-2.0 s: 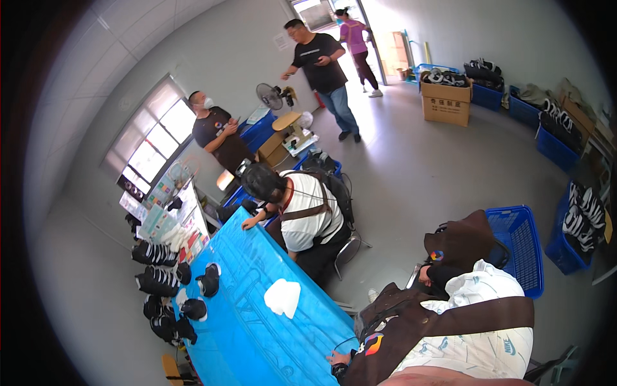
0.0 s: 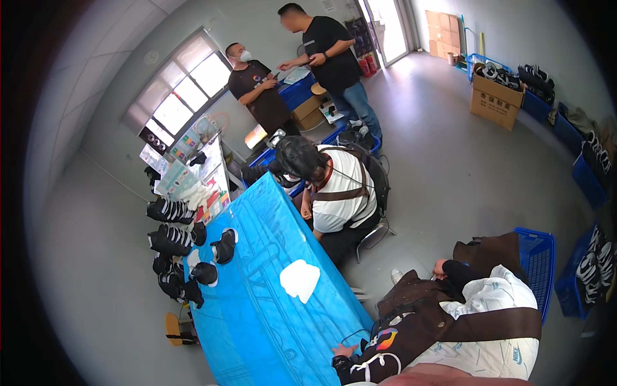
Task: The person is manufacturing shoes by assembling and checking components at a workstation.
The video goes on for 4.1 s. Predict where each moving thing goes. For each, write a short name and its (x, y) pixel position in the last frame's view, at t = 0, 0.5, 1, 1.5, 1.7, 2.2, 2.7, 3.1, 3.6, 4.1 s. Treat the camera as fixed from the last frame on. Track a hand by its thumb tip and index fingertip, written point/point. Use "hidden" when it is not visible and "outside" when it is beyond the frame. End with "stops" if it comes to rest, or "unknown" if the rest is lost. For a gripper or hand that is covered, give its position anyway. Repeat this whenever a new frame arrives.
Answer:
left hand: (360, 345)/(340, 341) (354, 334)/(345, 340) (359, 280)/(357, 283) (347, 279)/(343, 282) (342, 257)/(344, 258) (344, 279)/(344, 282) (351, 272)/(349, 273) (364, 226)/(357, 219) (376, 257)/(379, 252) (379, 264)/(383, 255)
right hand: (433, 270)/(436, 275) (439, 269)/(442, 272) (434, 254)/(435, 258) (425, 221)/(427, 225) (419, 222)/(422, 225) (403, 162)/(349, 139) (324, 285)/(294, 289) (370, 227)/(371, 215) (354, 225)/(340, 221) (362, 229)/(333, 231)

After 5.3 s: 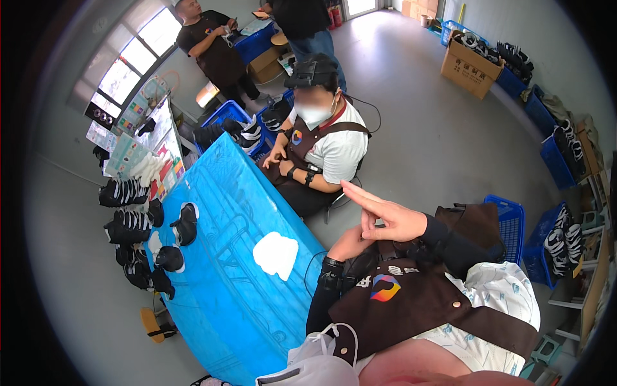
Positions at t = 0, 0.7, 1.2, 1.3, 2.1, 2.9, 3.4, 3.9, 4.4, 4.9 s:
left hand: (375, 234)/(373, 227) (363, 244)/(362, 237) (351, 250)/(351, 244) (349, 251)/(348, 244) (331, 276)/(361, 248) (353, 230)/(354, 220) (328, 251)/(330, 254) (331, 271)/(327, 276) (340, 243)/(345, 244) (329, 260)/(323, 266)
right hand: (367, 230)/(345, 187) (350, 211)/(332, 201) (337, 190)/(317, 153) (352, 201)/(339, 193) (391, 226)/(389, 213) (412, 214)/(355, 202) (405, 203)/(403, 212) (416, 235)/(420, 238) (385, 203)/(388, 208) (410, 216)/(414, 218)

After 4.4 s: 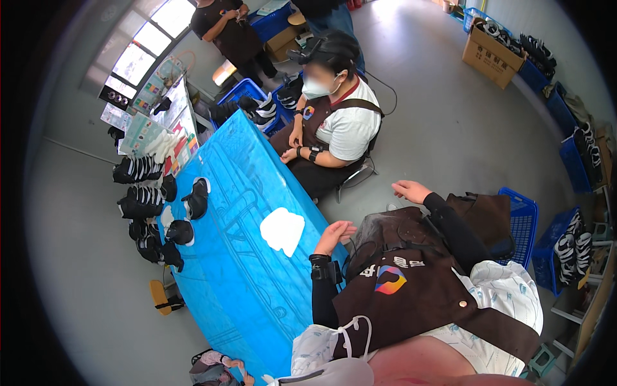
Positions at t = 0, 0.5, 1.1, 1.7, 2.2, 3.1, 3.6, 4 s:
left hand: (345, 221)/(351, 223) (335, 238)/(329, 244) (340, 240)/(333, 246) (339, 240)/(333, 249) (341, 239)/(334, 245) stops
right hand: (394, 184)/(396, 189) (420, 200)/(424, 202) (433, 218)/(434, 224) (429, 220)/(431, 225) stops

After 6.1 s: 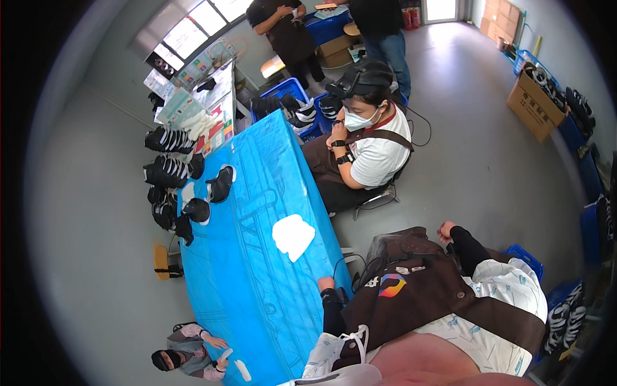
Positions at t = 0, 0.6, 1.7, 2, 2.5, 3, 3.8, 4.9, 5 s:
left hand: (330, 273)/(328, 277) (335, 274)/(332, 277) (342, 260)/(343, 262) (341, 268)/(341, 270) (337, 268)/(337, 274) (338, 267)/(337, 271) (332, 265)/(330, 272) (315, 218)/(298, 200) (315, 215)/(298, 198)
right hand: (437, 229)/(438, 233) (439, 256)/(438, 261) (434, 233)/(435, 232) (431, 241)/(431, 245) (438, 268)/(436, 272) (438, 257)/(436, 262) (439, 257)/(438, 260) (433, 274)/(435, 278) (433, 274)/(434, 277)

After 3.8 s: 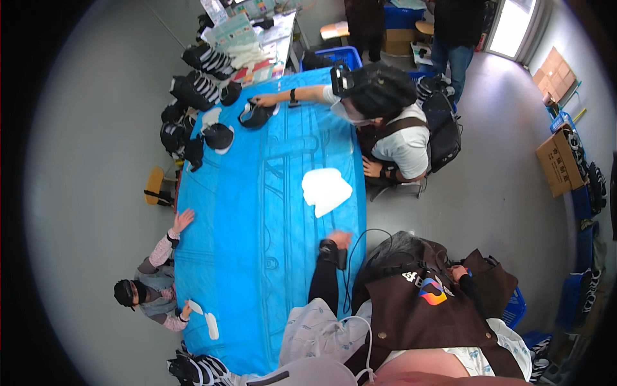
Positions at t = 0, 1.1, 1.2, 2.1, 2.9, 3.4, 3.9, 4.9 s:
left hand: (353, 234)/(347, 241) (396, 167)/(383, 144) (397, 165)/(385, 141) (351, 238)/(341, 235) (353, 234)/(338, 230) (362, 225)/(354, 229) (383, 199)/(377, 205) (351, 244)/(340, 239)
right hand: (449, 263)/(447, 265) (441, 277)/(441, 281) (441, 276)/(440, 280) (434, 280)/(432, 284) (438, 273)/(437, 276) (444, 268)/(443, 272) (444, 268)/(441, 272) (446, 205)/(453, 187)

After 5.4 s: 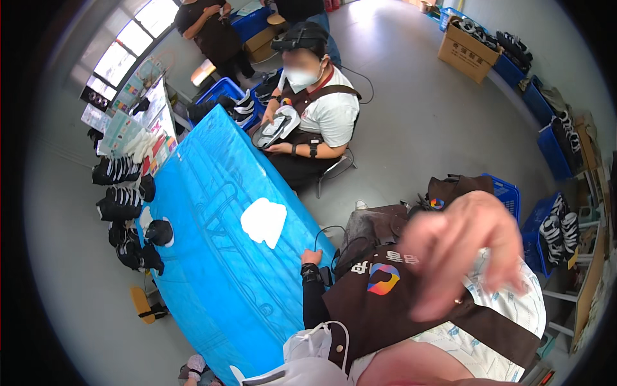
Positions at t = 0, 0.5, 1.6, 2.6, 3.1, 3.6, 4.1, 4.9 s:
right hand: (517, 285)/(501, 302) (463, 312)/(473, 351) (411, 219)/(411, 224) (412, 214)/(411, 216) (415, 214)/(414, 215) (413, 215)/(413, 216) (417, 221)/(416, 214) (410, 219)/(412, 218)

